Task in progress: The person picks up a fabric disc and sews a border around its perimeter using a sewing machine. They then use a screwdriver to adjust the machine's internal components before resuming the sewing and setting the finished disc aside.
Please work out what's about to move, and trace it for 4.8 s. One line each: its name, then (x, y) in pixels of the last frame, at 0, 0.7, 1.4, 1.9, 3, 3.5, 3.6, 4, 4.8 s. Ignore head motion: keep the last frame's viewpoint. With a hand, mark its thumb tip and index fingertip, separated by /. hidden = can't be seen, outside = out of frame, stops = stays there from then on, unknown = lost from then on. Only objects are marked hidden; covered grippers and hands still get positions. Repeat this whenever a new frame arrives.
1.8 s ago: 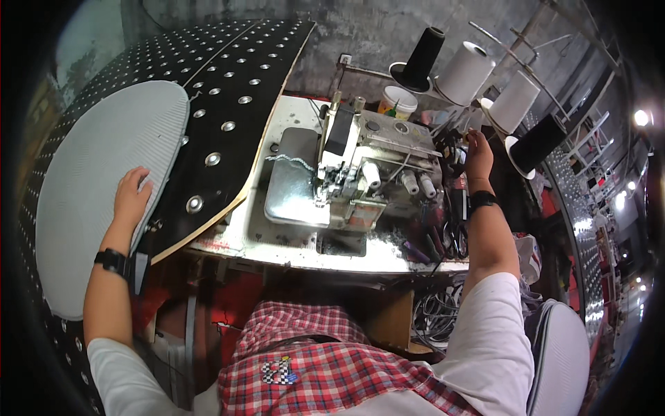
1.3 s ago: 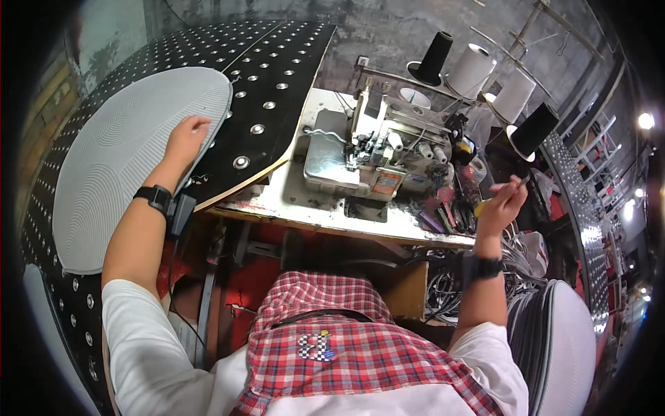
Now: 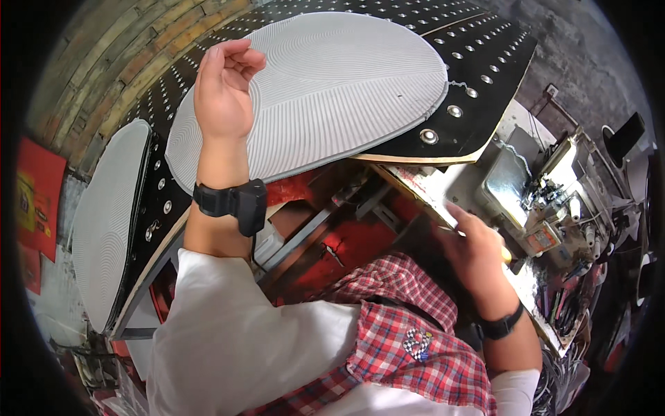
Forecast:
grey ribbed fabric disc: (312, 94) (301, 101) (305, 115) (351, 80) stops
yellow-handled screwdriver: (501, 251) (390, 196) (399, 186) (538, 296) (568, 278) (572, 311) (573, 312) (572, 311) (568, 341)
left hand: (213, 54)/(246, 44) (135, 223)/(165, 172) (123, 181)/(145, 192) (506, 115)/(497, 117) (564, 132)/(555, 142) stops
right hand: (447, 234)/(452, 205) (319, 174)/(328, 163) (356, 179)/(356, 159) (516, 245)/(523, 240) (553, 251)/(553, 260) (588, 267)/(586, 260) (587, 271)/(584, 264) (589, 268)/(585, 261) (592, 295)/(592, 297)

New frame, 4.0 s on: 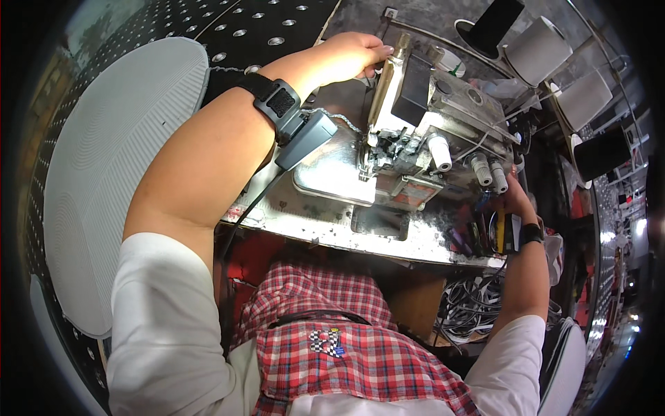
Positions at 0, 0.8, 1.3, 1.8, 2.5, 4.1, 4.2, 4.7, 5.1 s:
yellow-handled screwdriver: (501, 227) (513, 263) (445, 206) (435, 206) hidden (270, 123) (268, 118) (294, 113) (293, 117)
left hand: (393, 51)/(388, 66) (393, 53)/(385, 66) (383, 65)/(368, 80) (383, 66)/(370, 81) (351, 151)/(353, 120) (257, 140)/(268, 119) (259, 132)/(268, 111) (292, 120)/(323, 101) (291, 126)/(321, 104)
right hand: (497, 175)/(488, 169) (517, 204)/(518, 206) (379, 193)/(375, 188) (361, 183)/(360, 179) (325, 236)/(334, 236) (408, 231)/(406, 229) (412, 238)/(412, 241) (418, 241)/(420, 245) (413, 241)/(413, 238)

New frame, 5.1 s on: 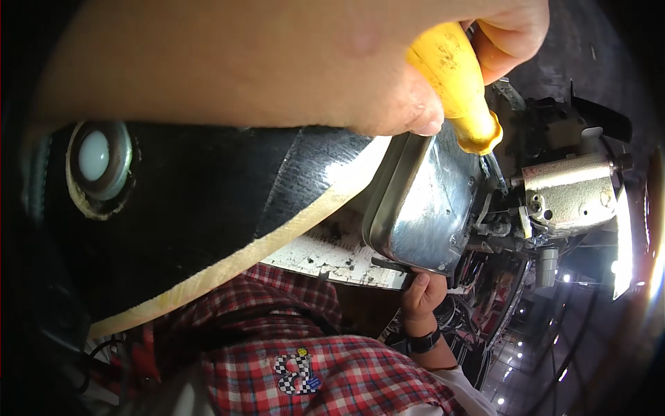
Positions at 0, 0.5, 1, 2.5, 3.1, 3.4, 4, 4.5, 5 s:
yellow-handled screwdriver: (460, 92) (469, 107) (480, 114) (498, 131) (526, 141) (535, 132) hidden hidden (473, 62)
left hand: (484, 140)/(534, 133) (462, 111)/(527, 105) (480, 119)/(544, 105) (490, 140)/(542, 111) (491, 143)/(538, 116) (497, 137)/(541, 111) (496, 158)/(540, 125) (479, 155)/(524, 114) (421, 81)/(496, 100)
right hand: (422, 274)/(415, 262) (423, 272)/(415, 269) (513, 269)/(514, 267) (522, 243)/(525, 242) (522, 242)/(525, 241) (524, 242)/(526, 241) (524, 246)/(525, 246) (523, 248)/(524, 247) (456, 291)/(433, 256)

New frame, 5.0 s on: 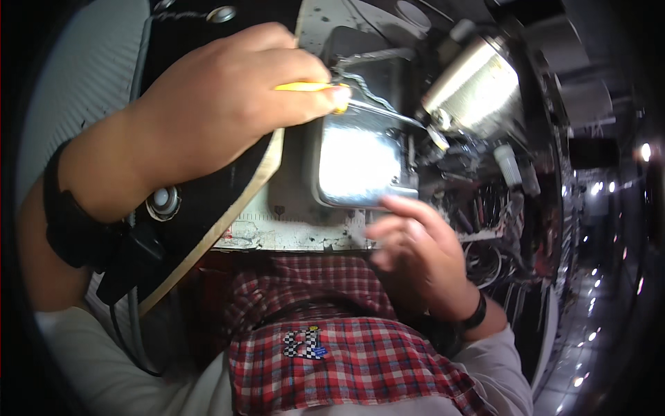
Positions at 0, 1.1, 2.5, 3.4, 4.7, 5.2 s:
yellow-handled screwdriver: (317, 94) (307, 100) (305, 104) (305, 108) (314, 118) (307, 107)
left hand: (298, 120)/(340, 101) (305, 107)/(290, 86) (298, 117)/(282, 87) (295, 132)/(287, 97) (300, 137)/(329, 96) (300, 135)/(314, 97)
right hand: (423, 221)/(401, 203) (368, 104)/(340, 104) (367, 97)/(352, 92) (371, 106)/(360, 98) stops

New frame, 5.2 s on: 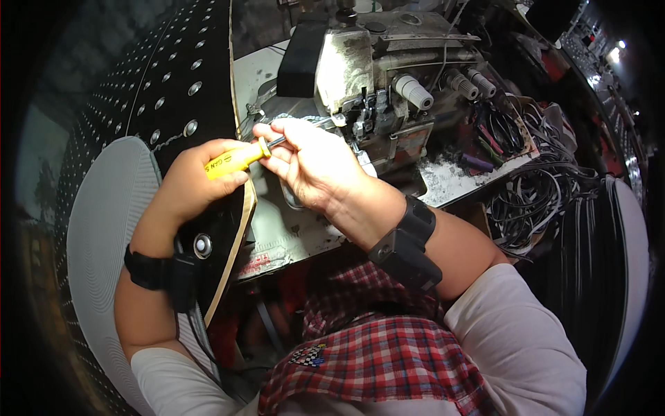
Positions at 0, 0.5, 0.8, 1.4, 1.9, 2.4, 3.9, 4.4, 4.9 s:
yellow-handled screwdriver: (239, 158) (242, 163) (241, 155) (250, 228) (527, 95) (454, 27) hidden hidden hidden
overlock thread chain: (296, 118) (296, 118) (296, 118) (296, 118) (296, 118) (296, 118) (305, 147) (309, 147) (312, 147)
left hand: (243, 178)/(244, 148) (245, 179)/(239, 146) (244, 172)/(239, 140) (257, 257)/(248, 212) (198, 299)/(177, 265) (186, 267)/(163, 246) (297, 166)/(280, 162) (293, 24)/(305, 32) (286, 30)/(298, 34)
right hand: (286, 122)/(276, 124) (283, 124)/(273, 125) (288, 117)/(275, 119) (270, 214)/(266, 208) (529, 100)/(531, 90) (456, 34)/(455, 31) (352, 164)/(352, 157) (356, 165)/(357, 160) (369, 166)/(369, 160)

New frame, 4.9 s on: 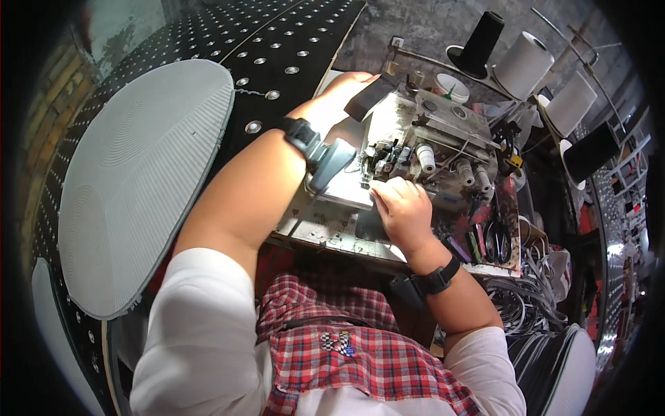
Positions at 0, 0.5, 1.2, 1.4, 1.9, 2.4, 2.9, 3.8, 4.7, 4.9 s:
grey ribbed fabric disc: (135, 166) (135, 166) (135, 166) (135, 166) (135, 166) (135, 166) (135, 166) (135, 166) (137, 269) (152, 250)
overlock thread chain: (352, 162) (354, 164) (360, 157) (359, 155) (360, 154) (360, 152) (361, 148) (355, 141) (347, 146) (347, 146)
left hand: (384, 77)/(390, 84) (344, 160)/(342, 158) (348, 146)/(344, 144) (346, 146)/(344, 144) (346, 146)/(344, 145) (348, 142)/(344, 141) (349, 135)/(345, 134) (340, 132)/(337, 125) (155, 357)/(157, 350) (110, 341)/(126, 348)
right hand: (380, 197)/(383, 193) (413, 231)/(417, 236) (413, 230)/(419, 238) (413, 230)/(418, 239) (413, 231)/(418, 239) (413, 231)/(419, 239) (413, 231)/(419, 239) (414, 232)/(418, 239) (322, 229)/(305, 227) (305, 219)/(302, 213)

